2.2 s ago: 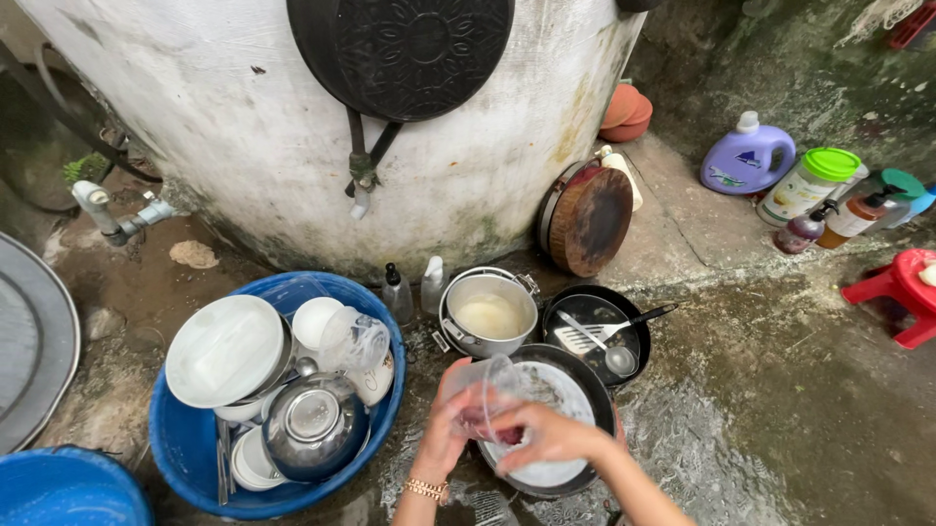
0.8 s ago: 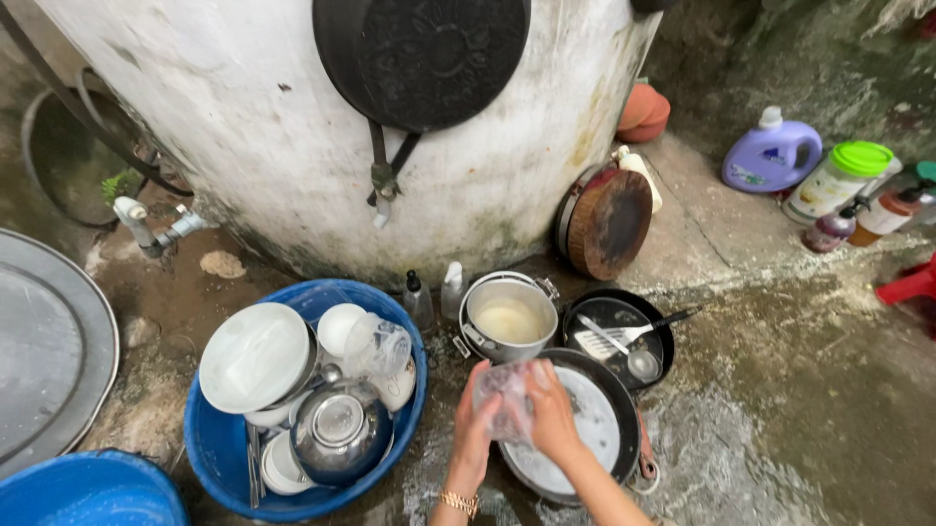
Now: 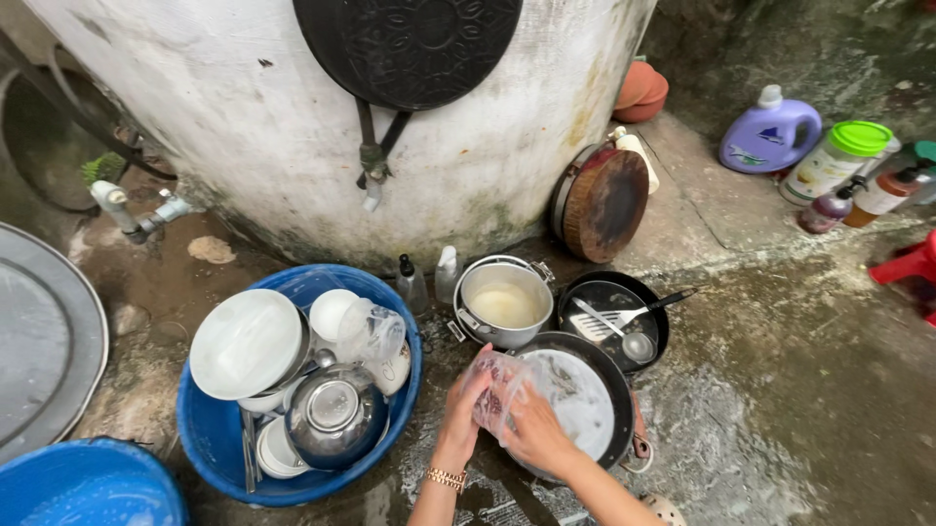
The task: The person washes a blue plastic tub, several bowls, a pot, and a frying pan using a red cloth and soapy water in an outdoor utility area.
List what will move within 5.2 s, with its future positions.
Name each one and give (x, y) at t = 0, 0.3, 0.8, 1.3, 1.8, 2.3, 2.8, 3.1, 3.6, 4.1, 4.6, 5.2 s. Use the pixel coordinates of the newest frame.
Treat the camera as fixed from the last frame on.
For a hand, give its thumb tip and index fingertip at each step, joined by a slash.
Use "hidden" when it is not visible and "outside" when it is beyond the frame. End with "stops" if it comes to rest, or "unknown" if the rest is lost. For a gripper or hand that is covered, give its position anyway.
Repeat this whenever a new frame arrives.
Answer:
red dishcloth: (493, 399) (529, 382) (486, 416) (496, 424) (512, 403) (492, 400) (498, 424) (502, 395) (509, 395) (508, 415) (511, 407) (512, 384)
left hand: (487, 373)/(487, 348) (493, 382)/(482, 349) (481, 373)/(474, 346) (487, 382)/(474, 341) (493, 392)/(477, 340) (489, 382)/(480, 346) (499, 386)/(486, 351) (499, 386)/(480, 351) (505, 392)/(488, 351) (501, 384)/(489, 354) (493, 380)/(481, 352) (501, 395)/(486, 347)
right hand: (494, 417)/(487, 381) (520, 376)/(510, 363) (489, 430)/(474, 402) (480, 441)/(470, 413) (502, 421)/(493, 395) (505, 383)/(487, 374) (515, 396)/(497, 389) (501, 395)/(495, 381) (514, 387)/(504, 378) (502, 408)/(497, 394) (511, 443)/(482, 410) (508, 382)/(499, 375)

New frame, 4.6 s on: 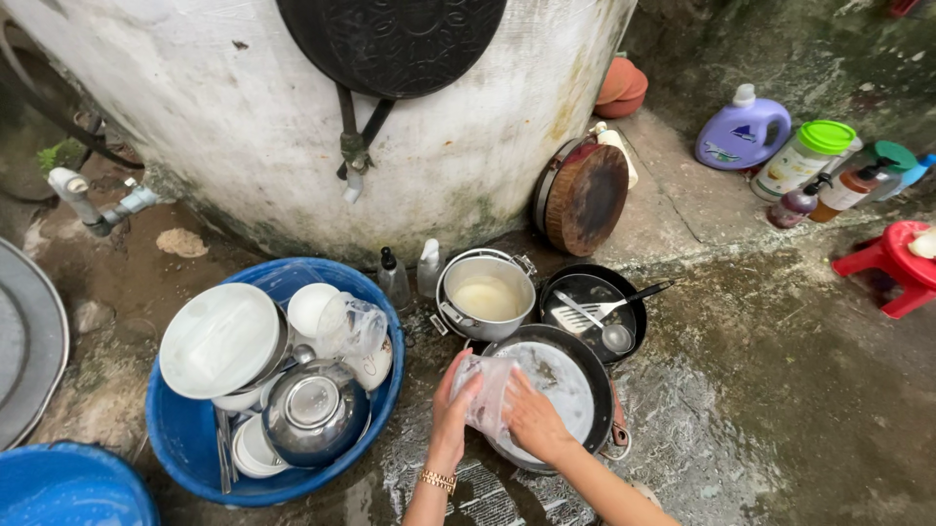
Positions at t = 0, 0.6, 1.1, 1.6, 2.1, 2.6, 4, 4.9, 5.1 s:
clear plastic container: (486, 394) (490, 387) (493, 389) (457, 375) (457, 387) (469, 388) (470, 365) (478, 383) (467, 364)
red dishcloth: (499, 403) (500, 380) (514, 392) (477, 363) (458, 373) (477, 383) (475, 385) (473, 406) (467, 346)
left hand: (481, 376)/(469, 349) (489, 391)/(474, 343) (455, 374)/(480, 367) (449, 370)/(464, 362) (449, 377)/(455, 372) (445, 377)/(459, 369) (439, 376)/(462, 367) (440, 365)/(472, 365) (446, 370)/(471, 374)
right hand: (498, 439)/(470, 407) (496, 378)/(487, 371) (526, 362)/(510, 362) (471, 361)/(467, 344) (467, 344)/(462, 339) (475, 374)/(467, 359) (491, 382)/(494, 358) (462, 424)/(448, 397) (458, 359)/(452, 347)

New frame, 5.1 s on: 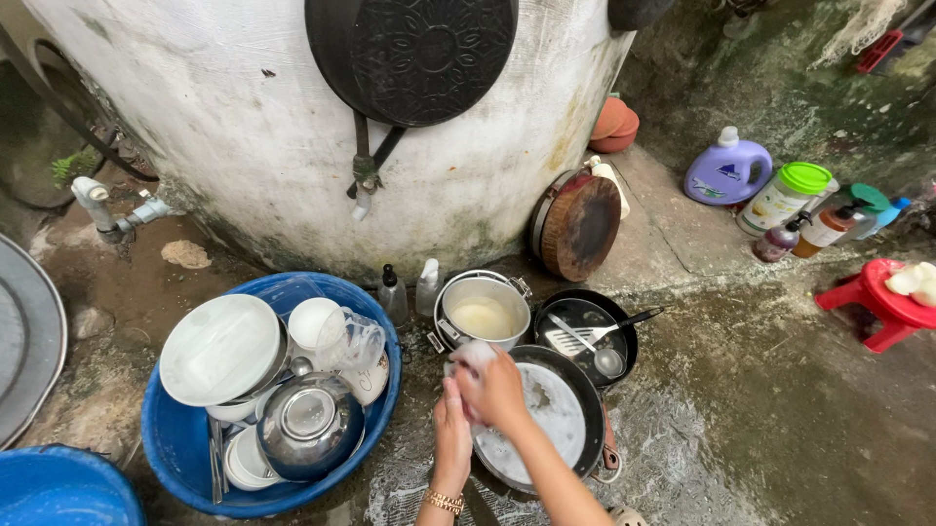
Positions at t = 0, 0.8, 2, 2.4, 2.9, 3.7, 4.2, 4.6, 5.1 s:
clear plastic container: (468, 383) (452, 394) (474, 417) (451, 412) (475, 395) (503, 401) (478, 404) (484, 395) (486, 405)
red dishcloth: (469, 364) (482, 391) (517, 394) (485, 418) (512, 388) (520, 380) (495, 429) (499, 402) (493, 416)
left hand: (448, 387)/(472, 393) (436, 398)/(445, 384) (446, 396)/(462, 389) (438, 392)/(459, 384) (448, 374)/(449, 358) (522, 427)/(504, 381) (447, 376)/(461, 367) (482, 399)/(470, 369) (449, 377)/(476, 365)
right hand: (461, 377)/(455, 365) (489, 358)/(483, 351) (523, 374)/(500, 375) (489, 413)/(475, 409) (499, 387)/(495, 374) (507, 357)/(502, 370) (480, 453)/(470, 430) (485, 402)/(478, 402) (484, 439)/(470, 409)

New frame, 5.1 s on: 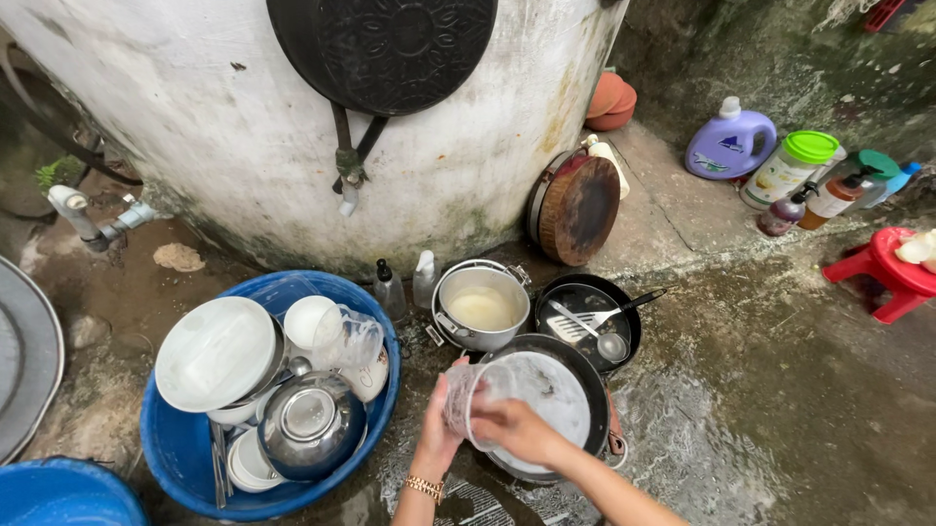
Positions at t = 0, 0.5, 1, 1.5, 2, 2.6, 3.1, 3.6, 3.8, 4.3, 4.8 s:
clear plastic container: (477, 402) (477, 407) (458, 392) (494, 405) (501, 378) (475, 371) (487, 389) (500, 402) (492, 394) (490, 414) (459, 388)
red dishcloth: (484, 413) (472, 405) (499, 404) (496, 371) (499, 344) (486, 415) (498, 350) (482, 363) (491, 355) (481, 385) (463, 458)
left hand: (437, 375)/(466, 360) (433, 382)/(459, 362) (416, 372)/(443, 355) (463, 385)/(481, 380) (464, 378)/(469, 357) (470, 382)/(458, 351) (467, 390)/(464, 359) (475, 395)/(476, 374) (469, 392)/(465, 362) (486, 402)/(465, 362) (458, 387)/(436, 357)
right hand: (475, 437)/(460, 407) (450, 425)/(444, 411) (504, 394)/(498, 383) (485, 388)/(478, 372) (510, 352)/(500, 331) (484, 382)/(489, 384) (481, 358)/(496, 351) (489, 380)/(488, 363) (478, 379)/(490, 357) (490, 394)/(487, 381) (462, 399)/(455, 410)

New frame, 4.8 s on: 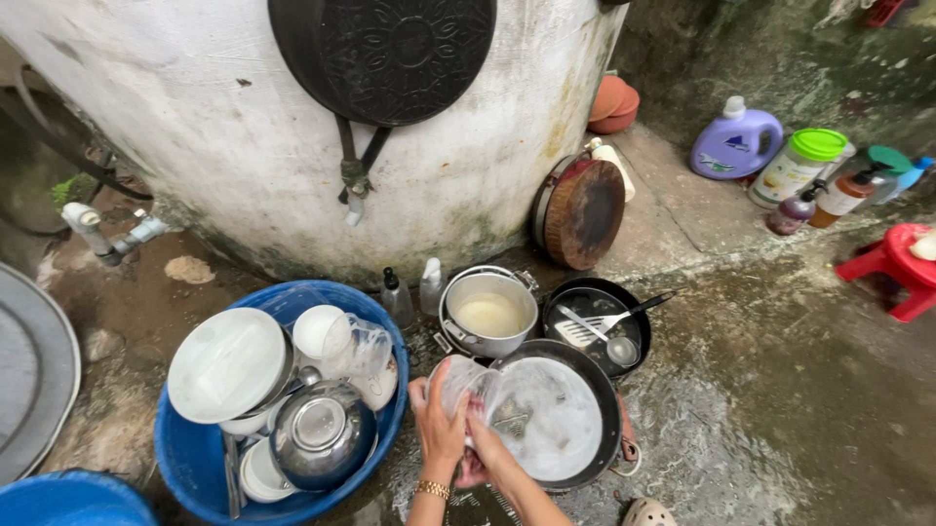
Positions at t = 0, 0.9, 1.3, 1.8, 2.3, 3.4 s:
clear plastic container: (465, 392) (342, 381) (366, 372) stops
red dishcloth: (471, 462) (517, 438) (643, 439) (620, 422) (618, 414) (588, 385)
left hand: (465, 390)/(442, 360) (378, 398)/(345, 406) (397, 393)/(395, 386) (521, 401)/(521, 393) (521, 410)/(518, 397) (558, 417)/(568, 411)
right hand: (469, 402)/(462, 414) (509, 444)/(506, 431) (633, 432)/(639, 421) (612, 417)/(617, 409) (607, 412)/(611, 398) (593, 374)/(578, 370)

